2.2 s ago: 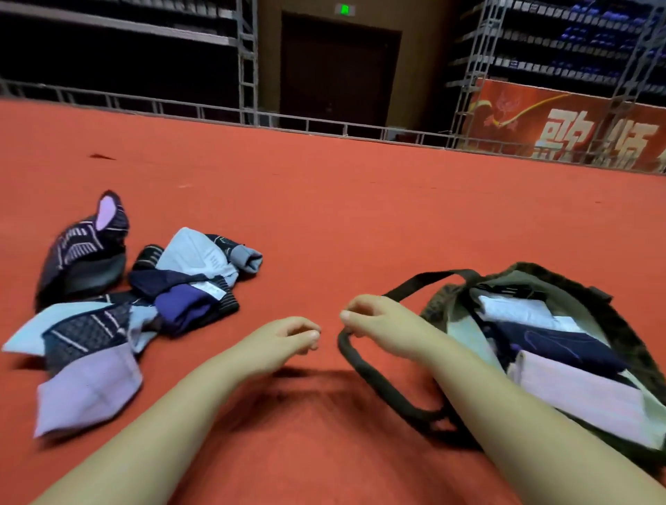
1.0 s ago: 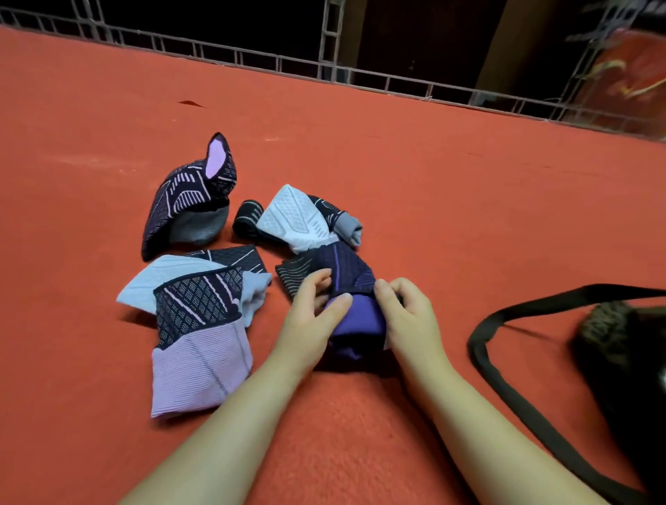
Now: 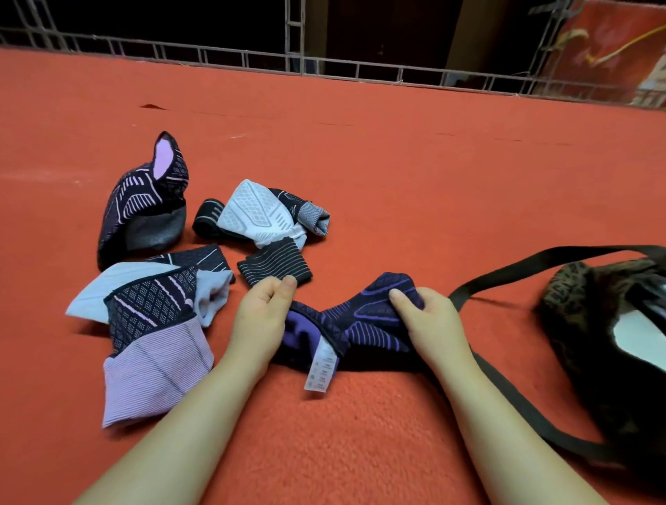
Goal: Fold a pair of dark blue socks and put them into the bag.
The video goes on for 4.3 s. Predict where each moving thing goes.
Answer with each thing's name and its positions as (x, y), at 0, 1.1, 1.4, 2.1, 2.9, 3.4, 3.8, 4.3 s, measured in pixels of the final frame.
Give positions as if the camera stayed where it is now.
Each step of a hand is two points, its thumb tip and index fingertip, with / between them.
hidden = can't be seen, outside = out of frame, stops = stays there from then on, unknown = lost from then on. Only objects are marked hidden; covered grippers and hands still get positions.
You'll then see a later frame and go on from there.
dark blue sock with purple pattern: (349, 325) (370, 323) (362, 325) (360, 330) (367, 362) (367, 357) (352, 366) (368, 214)
left hand: (291, 272)/(283, 303) (360, 341)/(347, 323) (347, 319)/(336, 317) (332, 311)/(324, 274) (291, 271)/(290, 253) (345, 316)/(326, 266) (321, 310)/(323, 272) (350, 234)/(349, 190)
right hand: (392, 287)/(398, 307) (369, 291)/(337, 312) (359, 294)/(334, 309) (390, 285)/(357, 309) (398, 312)/(355, 321) (370, 309)/(358, 304) (382, 323)/(360, 321) (382, 249)/(390, 202)

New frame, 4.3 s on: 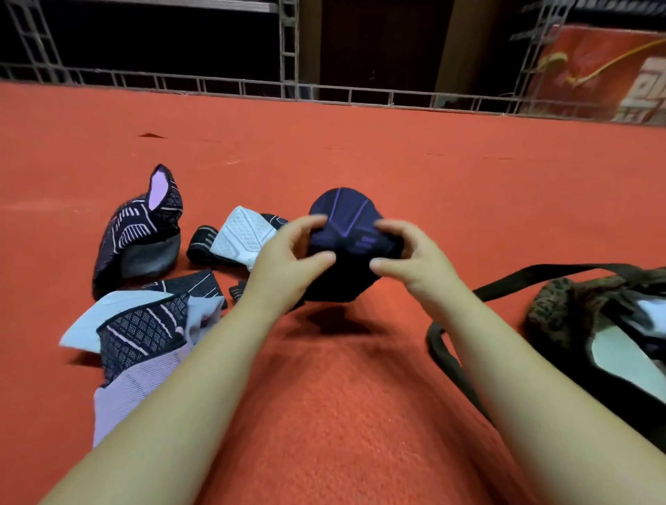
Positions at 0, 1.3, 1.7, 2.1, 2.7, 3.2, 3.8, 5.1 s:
dark blue sock with purple pattern: (349, 242) (356, 361) (355, 384) (364, 374) outside outside outside outside
leopard-print tote bag: (604, 349) (604, 349) (604, 349) (604, 349) (604, 349) (604, 349) outside outside
left hand: (335, 259)/(333, 218) (319, 354)/(320, 350) (326, 360)/(315, 369) (359, 399)/(341, 378) outside outside (660, 288)/(665, 286) (657, 242)/(632, 244)
right hand: (368, 271)/(374, 226) (377, 350)/(402, 347) (371, 345)/(389, 353) (372, 345)/(380, 361) outside outside outside outside

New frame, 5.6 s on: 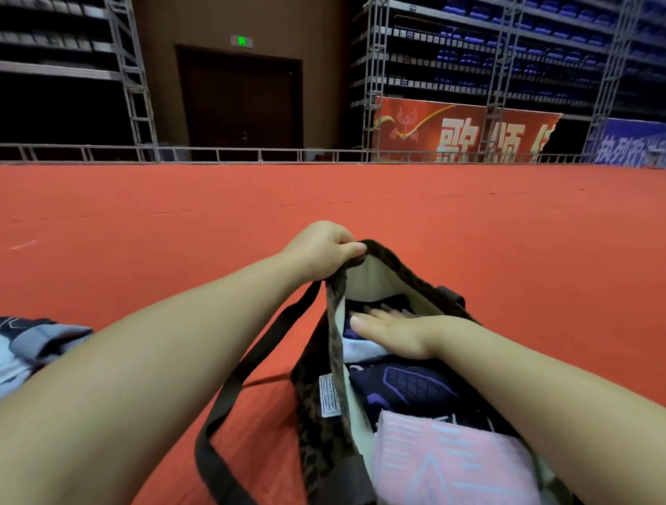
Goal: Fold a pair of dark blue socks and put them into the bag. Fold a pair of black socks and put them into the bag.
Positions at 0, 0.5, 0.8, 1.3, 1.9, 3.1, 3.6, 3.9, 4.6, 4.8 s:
short black pinstriped sock: outside outside outside outside (71, 406) (94, 479) (63, 488) (81, 492) outside outside
leopard-print tote bag: (416, 396) (442, 394) (429, 388) stops
left hand: (361, 243)/(342, 261) (282, 303)/(282, 320) (138, 402)/(135, 422) outside outside outside/(59, 418) outside (58, 478)/(41, 491) (82, 494)/(75, 486) (137, 476)/(123, 441)
right hand: (351, 321)/(350, 308) (321, 285)/(333, 308) (139, 360)/(153, 376) (75, 405)/(84, 422) (56, 411)/(45, 401) (112, 433)/(151, 397) outside/(65, 497) (88, 459)/(94, 462) (117, 478)/(115, 485) (158, 501)/(173, 454)

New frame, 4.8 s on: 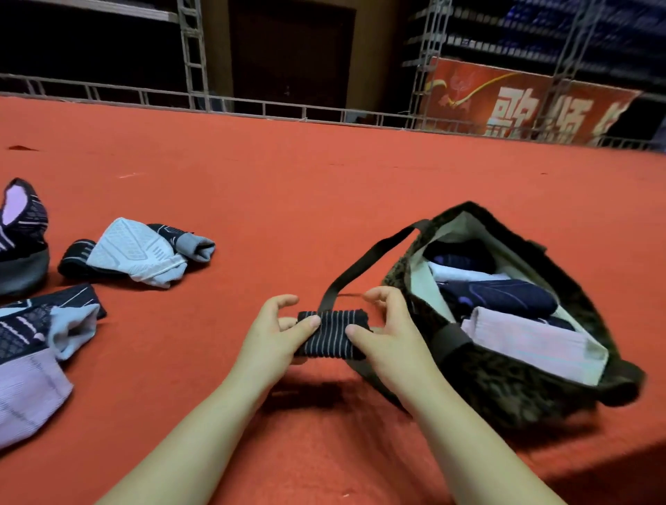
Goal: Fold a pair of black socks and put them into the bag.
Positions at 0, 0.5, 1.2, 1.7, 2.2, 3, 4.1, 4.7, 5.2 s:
short black pinstriped sock: (332, 334) (513, 257) (493, 270) (501, 286) (508, 232) (500, 286) hidden hidden hidden
black sock with white pattern and gray lining: (185, 243) (185, 243) (185, 243) (185, 243) (185, 243) (185, 243) (185, 236) (227, 292) (248, 335)
left hand: (319, 317)/(303, 298) (481, 254)/(461, 234) (407, 281)/(412, 271) (325, 294)/(329, 291) (459, 266)/(462, 260) (433, 259)/(437, 276) (164, 284)/(169, 288) (215, 312)/(228, 300) (218, 327)/(218, 328)
right hand: (346, 325)/(359, 298) (526, 253)/(546, 250) (489, 249)/(484, 256) (481, 272)/(478, 265) (511, 224)/(507, 235) (462, 240)/(467, 258) (178, 245)/(193, 252) (227, 292)/(236, 313) (232, 312)/(252, 319)

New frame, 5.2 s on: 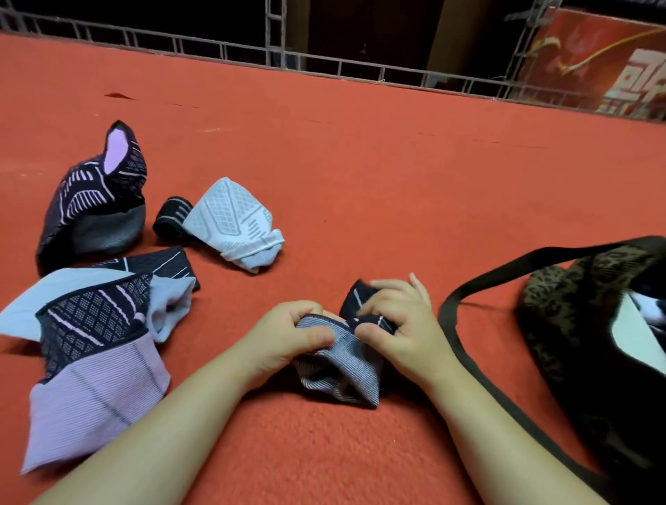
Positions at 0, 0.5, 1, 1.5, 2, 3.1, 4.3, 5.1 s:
black sock with white pattern and gray lining: (351, 344) (338, 326) (360, 316) (351, 326) (344, 320) (343, 337) (355, 344) (351, 295)
left hand: (337, 344)/(330, 340) (282, 259)/(278, 285) (337, 323)/(343, 291) (328, 314)/(324, 299) (284, 264)/(290, 278) (314, 294)/(303, 294) (323, 318)/(315, 301) (324, 271)/(332, 226)
right hand: (349, 323)/(361, 328) (360, 298)/(353, 306) (370, 290)/(350, 296) (360, 309)/(329, 299) (376, 295)/(367, 302) (361, 316)/(354, 324) (370, 324)/(358, 301) (385, 249)/(376, 237)

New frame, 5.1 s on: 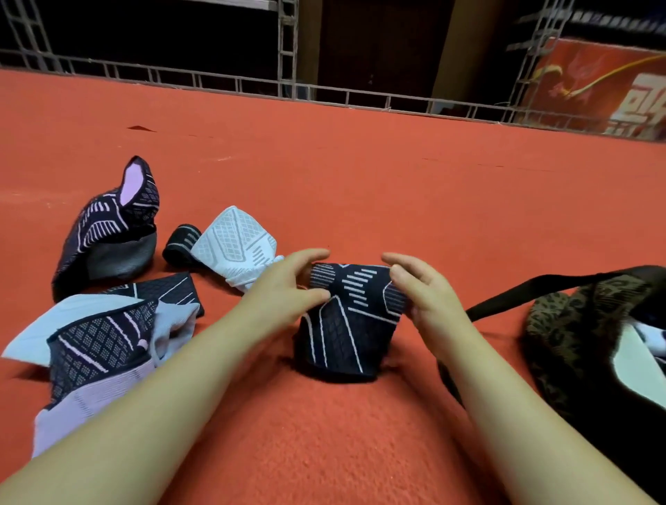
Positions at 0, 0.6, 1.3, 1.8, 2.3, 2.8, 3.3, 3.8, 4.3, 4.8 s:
black sock with white pattern and gray lining: (351, 318) (353, 351) (350, 366) (334, 382) (354, 407) outside outside outside outside outside
leopard-print tote bag: (604, 364) (604, 364) (604, 364) (604, 364) (604, 364) (604, 364) (604, 364) (580, 367) (568, 375) (576, 373)
left hand: (325, 293)/(333, 249) (321, 385)/(315, 366) (330, 397)/(308, 383) (316, 356)/(293, 365) (348, 396)/(327, 386) outside outside outside outside outside
right hand: (383, 272)/(376, 259) (365, 389)/(369, 322) (377, 389)/(382, 376) (354, 342)/(370, 345) (372, 373)/(381, 387) outside outside outside outside outside

